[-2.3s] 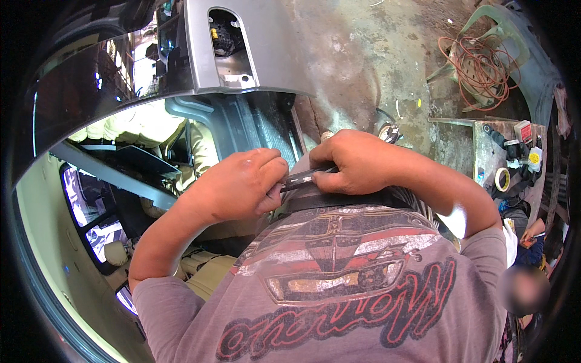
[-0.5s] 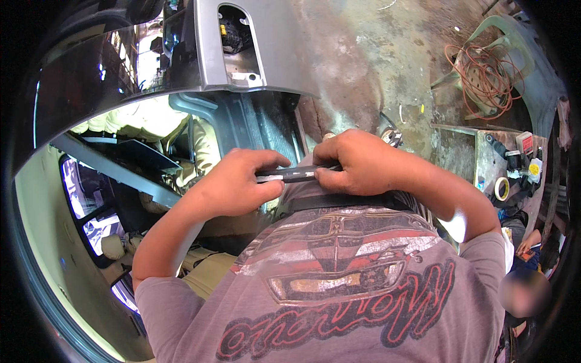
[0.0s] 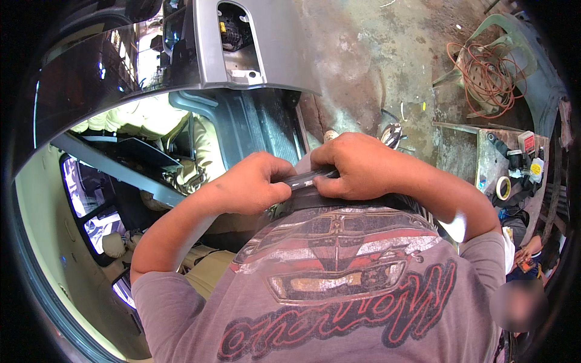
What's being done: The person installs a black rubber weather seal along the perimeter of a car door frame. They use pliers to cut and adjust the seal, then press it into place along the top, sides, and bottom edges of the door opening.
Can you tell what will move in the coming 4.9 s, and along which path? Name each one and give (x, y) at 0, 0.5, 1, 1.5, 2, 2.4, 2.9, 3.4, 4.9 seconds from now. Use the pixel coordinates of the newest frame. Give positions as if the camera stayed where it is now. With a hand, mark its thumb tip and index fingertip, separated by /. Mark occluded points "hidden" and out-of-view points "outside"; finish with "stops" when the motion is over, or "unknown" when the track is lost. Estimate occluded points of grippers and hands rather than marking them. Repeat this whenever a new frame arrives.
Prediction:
left hand: (279, 190)/(289, 187) (282, 195)/(296, 194) (284, 196)/(297, 195) (283, 196)/(300, 196) (285, 199)/(300, 198) (282, 199)/(299, 198) (273, 191)/(296, 182) (271, 202)/(283, 194) (270, 197)/(284, 186)

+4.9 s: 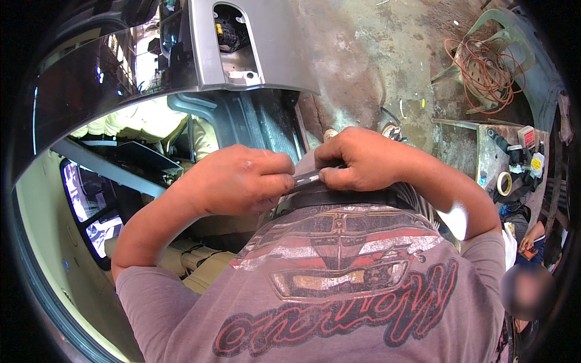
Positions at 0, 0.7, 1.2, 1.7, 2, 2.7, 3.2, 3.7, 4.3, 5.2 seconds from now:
left hand: (271, 197)/(284, 186) (258, 186)/(267, 176) (261, 187)/(278, 174) (270, 190)/(273, 183) (273, 186)/(273, 179) (267, 193)/(270, 180) (269, 186)/(272, 178) (271, 188)/(270, 181) (274, 190)/(271, 184) (271, 194)/(271, 186)

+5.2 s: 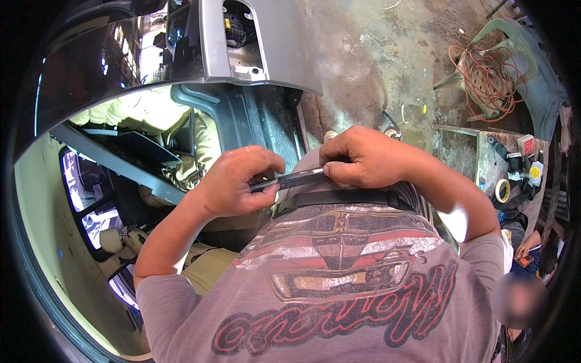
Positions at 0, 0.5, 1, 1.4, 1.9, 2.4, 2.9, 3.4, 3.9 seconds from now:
curved black plastic trim piece: (301, 179) (301, 180) (301, 181) (299, 177) (296, 172) (298, 173) (298, 173) (297, 174) (303, 151)
left hand: (272, 188)/(272, 179) (273, 192)/(273, 181) (277, 186)/(275, 182) (264, 181)/(262, 177) (258, 183)/(264, 166) (271, 187)/(266, 174) (273, 188)/(268, 178) (270, 188)/(266, 174) (248, 181)/(249, 157)
right hand: (332, 171)/(332, 169) (331, 172)/(333, 171) (331, 172)/(334, 171) (331, 168)/(334, 169) (333, 165)/(328, 167) (331, 165)/(329, 166) (331, 167)/(329, 168) (330, 166)/(331, 168) (345, 155)/(334, 142)

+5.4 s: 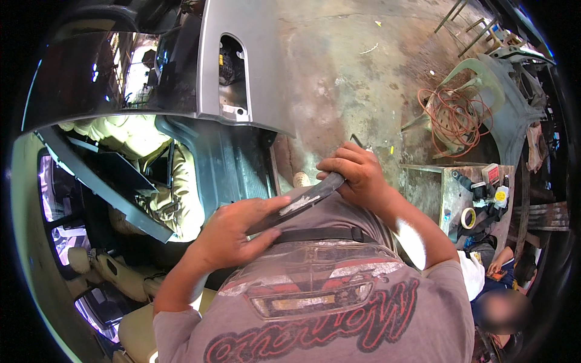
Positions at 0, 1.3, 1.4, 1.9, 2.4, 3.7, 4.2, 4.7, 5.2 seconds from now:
curved black plastic trim piece: (311, 196) (297, 146) (289, 146) (261, 140) (224, 140) (306, 191) (311, 197) (318, 195) (318, 195)
left hand: (278, 232)/(288, 199) (247, 211)/(243, 172) (228, 211)/(220, 171) (186, 209)/(180, 167) (149, 218)/(147, 177) (298, 209)/(297, 185) (289, 202)/(292, 194) (292, 205)/(294, 196) (291, 206)/(294, 199)
right hand: (327, 177)/(323, 168) (337, 163)/(335, 115) (357, 142)/(360, 118) (333, 156)/(331, 136) (283, 146)/(281, 133) (320, 200)/(312, 177) (319, 206)/(312, 179) (322, 204)/(315, 180) (323, 203)/(315, 179)

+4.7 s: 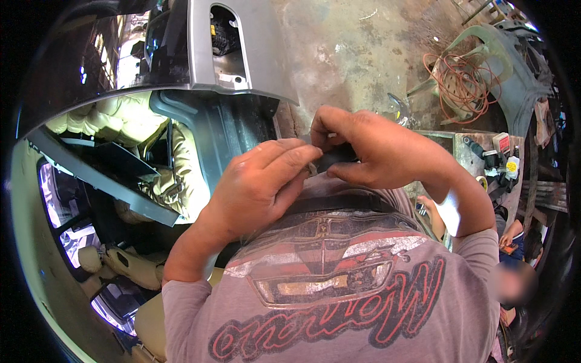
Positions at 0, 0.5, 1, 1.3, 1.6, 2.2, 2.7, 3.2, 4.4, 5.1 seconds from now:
curved black plastic trim piece: (330, 159) (331, 158) (330, 150) (328, 144) (324, 141) (324, 140) (324, 136) (321, 130) (320, 126) (323, 120)
left hand: (301, 172)/(304, 161) (301, 173)/(304, 164) (275, 180)/(273, 172) (293, 166)/(296, 154) (304, 160)/(303, 149) (300, 154)/(300, 145) (290, 141)/(287, 136) (290, 149)/(287, 132) (271, 148)/(267, 142) (306, 140)/(298, 128)
right hand: (336, 169)/(326, 142) (336, 167)/(326, 140) (346, 159)/(335, 128) (342, 155)/(330, 124) (335, 152)/(326, 121) (331, 148)/(327, 118) (333, 144)/(327, 116) (340, 139)/(333, 107) (341, 138)/(340, 102) (332, 130)/(331, 100)

